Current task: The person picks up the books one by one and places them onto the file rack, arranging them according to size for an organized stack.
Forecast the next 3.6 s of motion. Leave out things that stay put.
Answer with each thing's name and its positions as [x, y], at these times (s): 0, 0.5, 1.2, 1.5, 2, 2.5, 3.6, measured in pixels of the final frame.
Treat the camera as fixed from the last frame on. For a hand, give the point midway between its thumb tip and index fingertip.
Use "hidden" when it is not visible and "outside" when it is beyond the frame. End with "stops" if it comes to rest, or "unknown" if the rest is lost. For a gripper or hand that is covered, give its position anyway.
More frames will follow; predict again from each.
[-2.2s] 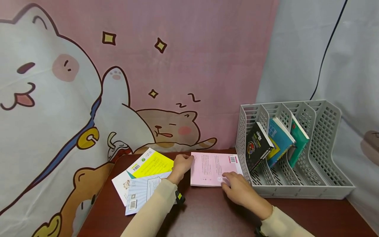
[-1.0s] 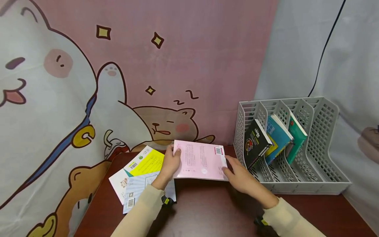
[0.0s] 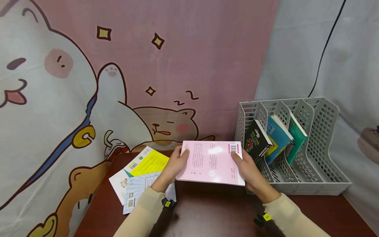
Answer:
pink book: [211, 162] [210, 163] [206, 180] [205, 175] [204, 158] [205, 154] [210, 168]
left hand: [189, 149] [191, 148] [195, 153] [192, 152] [193, 146] [197, 148] [206, 154]
right hand: [234, 151] [235, 153] [220, 172] [220, 170] [219, 161] [219, 161] [225, 148]

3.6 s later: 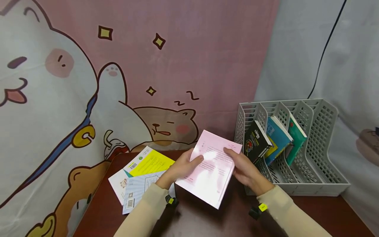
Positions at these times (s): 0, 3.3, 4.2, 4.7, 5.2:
pink book: [210, 168] hidden [322, 134] [318, 137] [317, 140]
left hand: [206, 154] [251, 166] stops

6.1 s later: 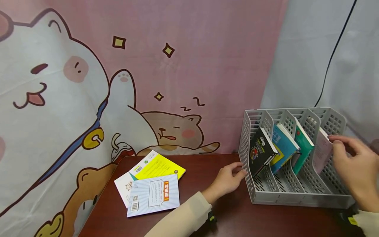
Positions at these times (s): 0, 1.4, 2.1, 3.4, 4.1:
pale blue book with orange title: [153, 195] [153, 195] [154, 195] [184, 181] [216, 174]
left hand: [248, 168] [171, 175] [135, 185] [169, 172] [198, 165]
right hand: [339, 139] [199, 191] [181, 190] [203, 172] [237, 166]

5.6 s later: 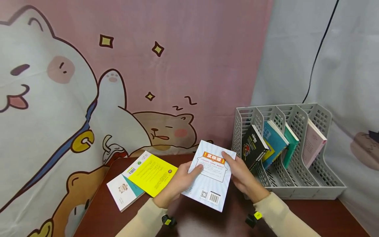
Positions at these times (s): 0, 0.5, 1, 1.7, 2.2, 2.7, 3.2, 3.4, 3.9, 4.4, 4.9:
pale blue book with orange title: [210, 175] [213, 177] [226, 172] [271, 166] [285, 165] [293, 158] [299, 150] [300, 143] [289, 131] [278, 128] [271, 132]
left hand: [206, 166] [210, 170] [219, 175] [237, 182] [248, 174] stops
right hand: [223, 154] [223, 155] [236, 152] [281, 147] [296, 148] [304, 142] [311, 136] [313, 132] [302, 123] [289, 122] [278, 131]

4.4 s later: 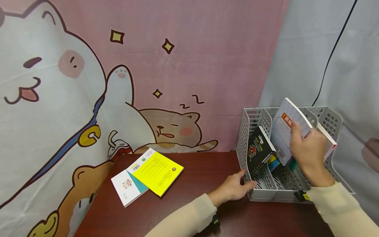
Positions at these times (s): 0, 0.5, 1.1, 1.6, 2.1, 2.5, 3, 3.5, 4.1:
pale blue book with orange title: [288, 130] [280, 134] [278, 141] [276, 142] [275, 142] [275, 142] [281, 145] stops
right hand: [298, 124] [287, 134] [283, 142] [279, 141] [275, 142] [276, 140] [282, 137] [248, 162] [214, 179]

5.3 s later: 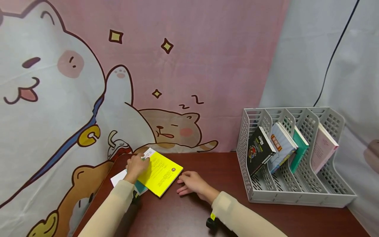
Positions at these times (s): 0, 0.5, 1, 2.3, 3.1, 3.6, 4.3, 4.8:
bright yellow book: [156, 172] [156, 172] [159, 173] [213, 172] [214, 183] [212, 187] [213, 171] [218, 171]
left hand: [147, 157] [143, 157] [144, 158] [189, 160] [198, 169] [207, 173] [205, 160] [208, 162]
right hand: [182, 177] [178, 177] [181, 175] [237, 160] [230, 163] [228, 163] [234, 152] [229, 147]

